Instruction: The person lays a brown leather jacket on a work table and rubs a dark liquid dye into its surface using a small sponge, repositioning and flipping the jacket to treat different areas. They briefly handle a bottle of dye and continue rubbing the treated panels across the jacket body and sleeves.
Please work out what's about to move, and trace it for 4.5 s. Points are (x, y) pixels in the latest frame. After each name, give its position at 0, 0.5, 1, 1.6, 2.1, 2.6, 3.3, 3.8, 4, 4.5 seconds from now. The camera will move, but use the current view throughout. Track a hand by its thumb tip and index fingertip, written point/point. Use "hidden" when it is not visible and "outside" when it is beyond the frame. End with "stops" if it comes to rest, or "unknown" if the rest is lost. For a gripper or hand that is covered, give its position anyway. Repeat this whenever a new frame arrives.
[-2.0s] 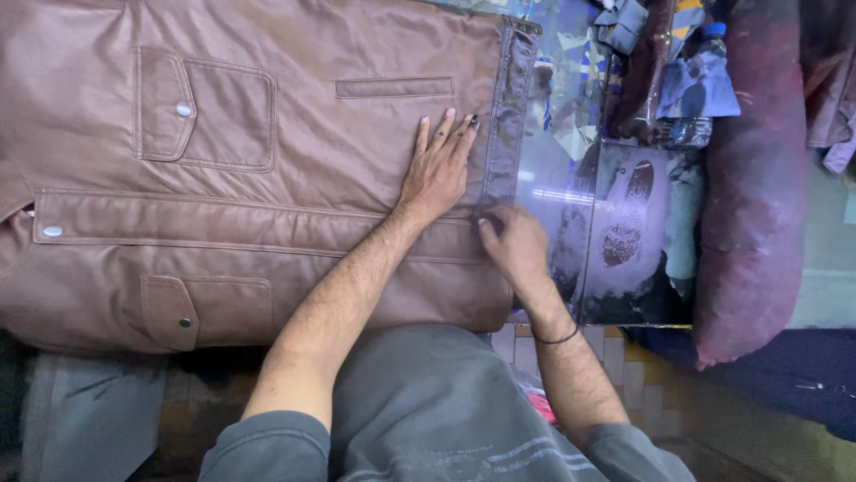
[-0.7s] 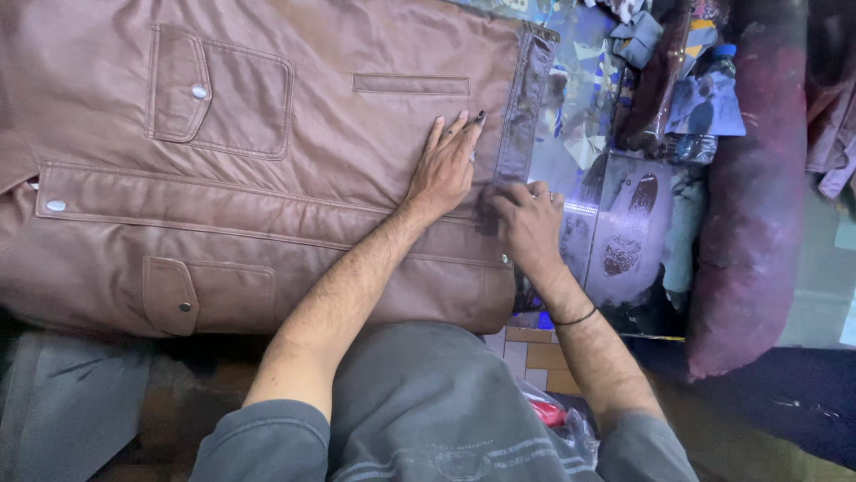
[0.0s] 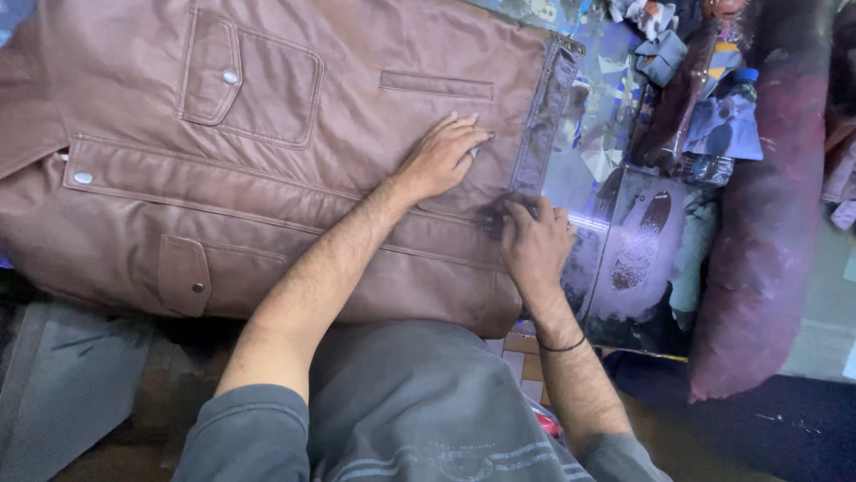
small dye-soaked sponge: (506, 212) (466, 206) (466, 198) (465, 197) (528, 189) (507, 187) (511, 176) (550, 58) (523, 124) (540, 50)
left hand: (473, 153)/(490, 132) (468, 157)/(483, 139) (471, 152)/(483, 138) (468, 151)/(483, 137) (464, 152)/(484, 138) (462, 154)/(482, 138) (466, 153)/(482, 137) (463, 152)/(482, 135) (466, 141)/(479, 127) (482, 79)/(491, 45)
right hand: (504, 223)/(500, 209) (484, 229)/(463, 216) (480, 225)/(458, 217) (476, 222)/(459, 215) (528, 211)/(523, 194) (515, 194)/(502, 178) (521, 195)/(505, 176) (546, 78)/(536, 61) (530, 133)/(518, 120) (543, 66)/(530, 45)

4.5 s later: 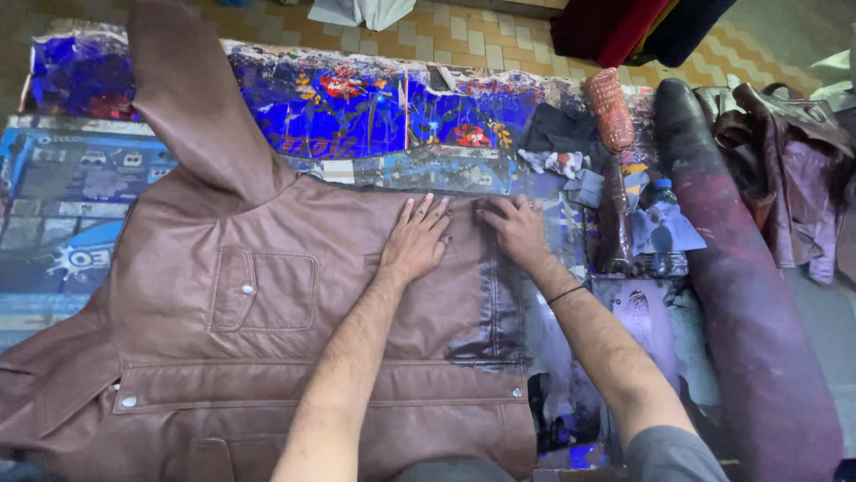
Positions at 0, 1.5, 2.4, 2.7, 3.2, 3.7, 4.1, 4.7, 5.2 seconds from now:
small dye-soaked sponge: (488, 210) (490, 191) (498, 300) (463, 264) (469, 205) (477, 215) (491, 280) (666, 307) (635, 324)
left hand: (449, 241)/(450, 215) (440, 242)/(441, 215) (438, 238)/(440, 214) (427, 252)/(430, 221) (422, 248)/(422, 220) (423, 248)/(423, 221) (425, 248)/(425, 218) (415, 276)/(413, 242) (415, 277)/(412, 244)
right hand: (494, 220)/(480, 209) (492, 205)/(481, 194) (503, 310)/(488, 298) (474, 275)/(457, 264) (468, 227)/(456, 218) (475, 232)/(463, 226) (505, 296)/(490, 282) (648, 316)/(656, 305) (637, 333)/(637, 322)

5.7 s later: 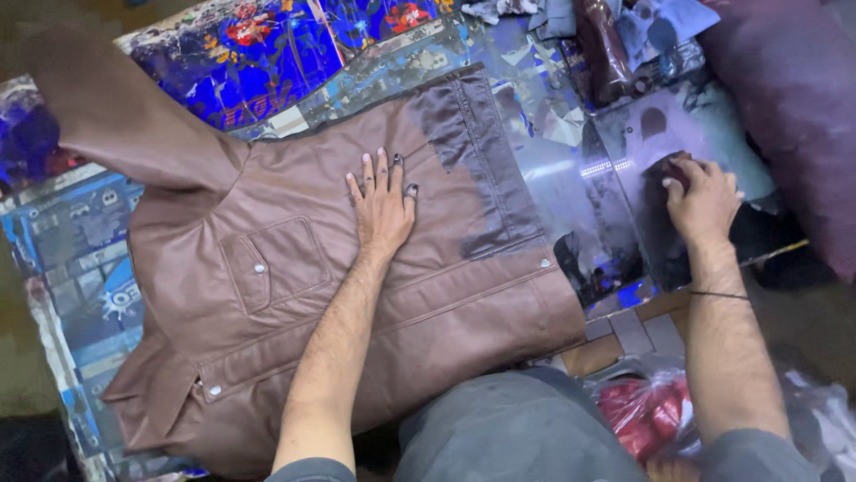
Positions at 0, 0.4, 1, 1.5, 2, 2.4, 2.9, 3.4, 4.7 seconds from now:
small dye-soaked sponge: (673, 173) (612, 207) (493, 184) (496, 198) (501, 215) (463, 173) (446, 123) (445, 115) (433, 114)
left hand: (413, 191)/(397, 158) (408, 189)/(402, 158) (393, 198)/(395, 161) (392, 199)/(395, 159) (392, 198)/(395, 160) (396, 197)/(397, 156) (400, 193)/(399, 157) (402, 194)/(400, 155) (401, 184)/(395, 149)
right hand: (668, 181)/(675, 164) (609, 218)/(616, 201) (488, 203)/(475, 191) (490, 218)/(477, 204) (495, 226)/(489, 211) (480, 180)/(472, 167) (461, 134)/(454, 120) (468, 122)/(457, 108) (449, 122)/(439, 108)

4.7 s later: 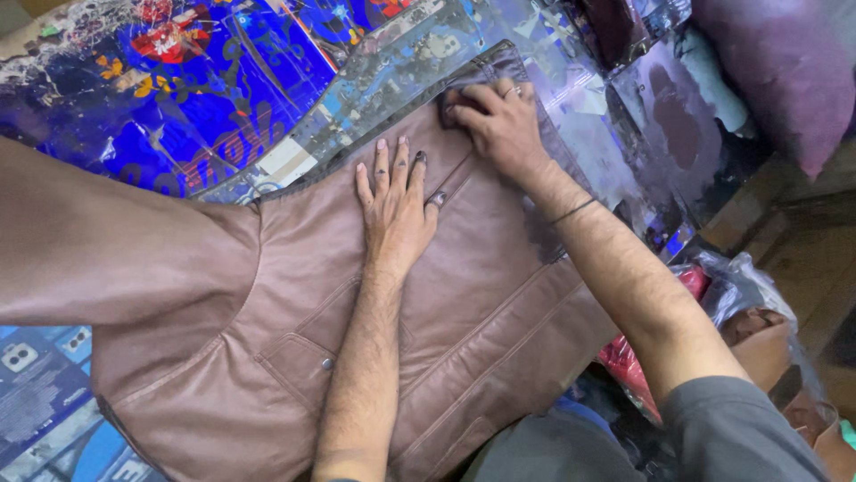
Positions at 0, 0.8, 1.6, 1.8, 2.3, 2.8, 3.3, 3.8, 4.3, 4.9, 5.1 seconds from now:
small dye-soaked sponge: (455, 107) (452, 97) (480, 122) (513, 111) (536, 159) (550, 204) (549, 250) (567, 225) (581, 213) (528, 121) (495, 98)
left hand: (439, 197)/(420, 158) (438, 198)/(419, 157) (438, 197)/(419, 157) (438, 197)/(418, 159) (434, 202)/(416, 159) (429, 202)/(411, 160) (422, 203)/(406, 159) unknown
right hand: (474, 113)/(463, 98) (478, 106)/(461, 93) (497, 133)/(483, 120) (512, 135)/(500, 126) (543, 177)/(529, 165) (555, 220)/(541, 211) (571, 264)/(560, 253) (582, 237)/(576, 225) (599, 226)/(593, 212) (536, 135)/(531, 117) (509, 102)/(501, 86)

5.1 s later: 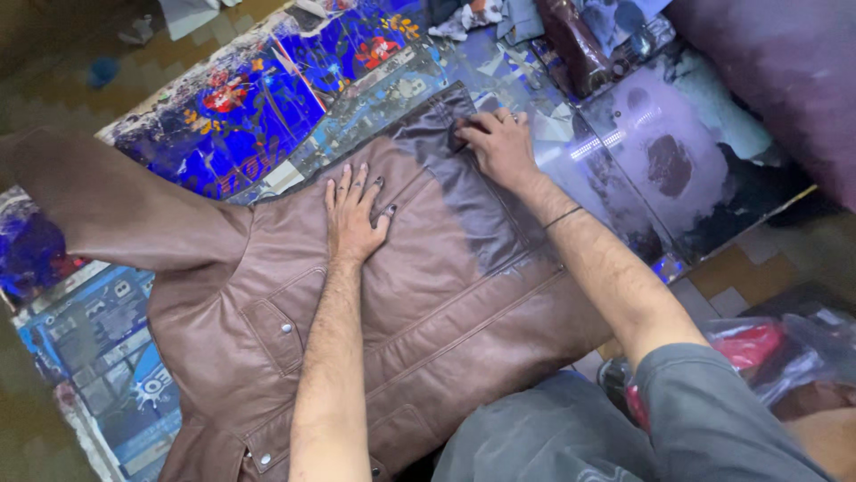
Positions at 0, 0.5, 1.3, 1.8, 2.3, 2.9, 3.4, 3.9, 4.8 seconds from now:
small dye-soaked sponge: (461, 134) (465, 90) (682, 194) (678, 206) (678, 200) (685, 200) (681, 199) (676, 203) (677, 206)
bottle of dark brown dye: (575, 47) (575, 47) (575, 47) (566, 31) (602, 45) (626, 145) (624, 143) (608, 145) (575, 148)
left hand: (389, 210)/(379, 182) (389, 209)/(378, 176) (468, 108)/(453, 88) (581, 26)/(518, 3) (611, 58)/(588, 24) (627, 165)/(615, 123) (627, 164)/(610, 126) (609, 165)/(591, 129) (578, 150)/(561, 133)
right hand: (476, 137)/(465, 124) (465, 96)/(455, 83) (673, 205)/(686, 186) (663, 216)/(694, 194) (664, 211)/(695, 187) (669, 207)/(701, 184) (668, 208)/(699, 184) (663, 212)/(691, 189) (661, 216)/(687, 192)

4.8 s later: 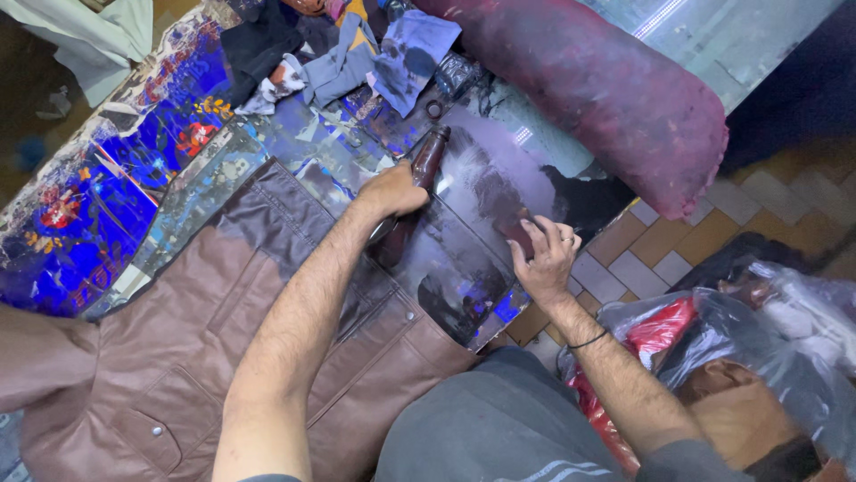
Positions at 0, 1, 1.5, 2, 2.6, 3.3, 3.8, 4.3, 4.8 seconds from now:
small dye-soaked sponge: (522, 233) (523, 236) (522, 235) (519, 236) (515, 235) (516, 234) (522, 220) (487, 146) (541, 220)
bottle of dark brown dye: (411, 195) (409, 193) (407, 192) (405, 190) (404, 189) (406, 191) (404, 187) (412, 185) (356, 115)
left hand: (415, 196)/(405, 176) (414, 192)/(403, 172) (413, 191)/(404, 171) (412, 191)/(401, 172) (409, 190)/(401, 173) (411, 191)/(401, 174) (415, 187)/(411, 169) (422, 195)/(422, 161) (373, 119)/(358, 95)
right hand: (514, 243)/(524, 221) (512, 245)/(523, 222) (511, 245)/(522, 223) (510, 245)/(520, 223) (509, 245)/(519, 224) (509, 245)/(519, 224) (512, 225)/(529, 205) (485, 113)/(479, 124) (548, 202)/(535, 197)

